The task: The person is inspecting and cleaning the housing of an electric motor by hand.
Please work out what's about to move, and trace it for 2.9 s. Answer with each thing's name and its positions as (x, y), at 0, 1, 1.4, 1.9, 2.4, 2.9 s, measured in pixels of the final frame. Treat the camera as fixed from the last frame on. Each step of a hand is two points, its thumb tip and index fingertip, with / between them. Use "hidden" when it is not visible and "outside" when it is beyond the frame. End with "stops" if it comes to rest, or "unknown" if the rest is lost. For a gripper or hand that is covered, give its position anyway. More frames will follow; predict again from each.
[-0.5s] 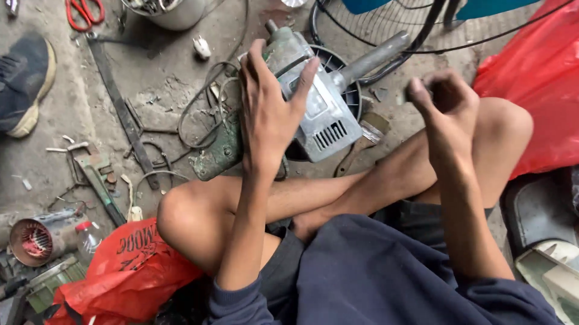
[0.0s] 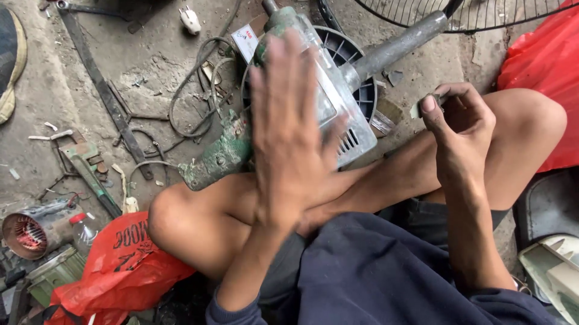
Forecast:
small piece of sandpaper: (420, 107) (350, 191) hidden hidden hidden hidden
left hand: (349, 112)/(309, 51) (349, 200)/(354, 192) (307, 131)/(314, 126) (336, 48)/(270, 14) (329, 52)/(275, 15) (329, 53)/(275, 15)
right hand: (425, 104)/(434, 95) (352, 193)/(355, 181) (344, 137)/(355, 131) (324, 150)/(336, 146) (317, 134)/(327, 129) (326, 158)/(339, 157)

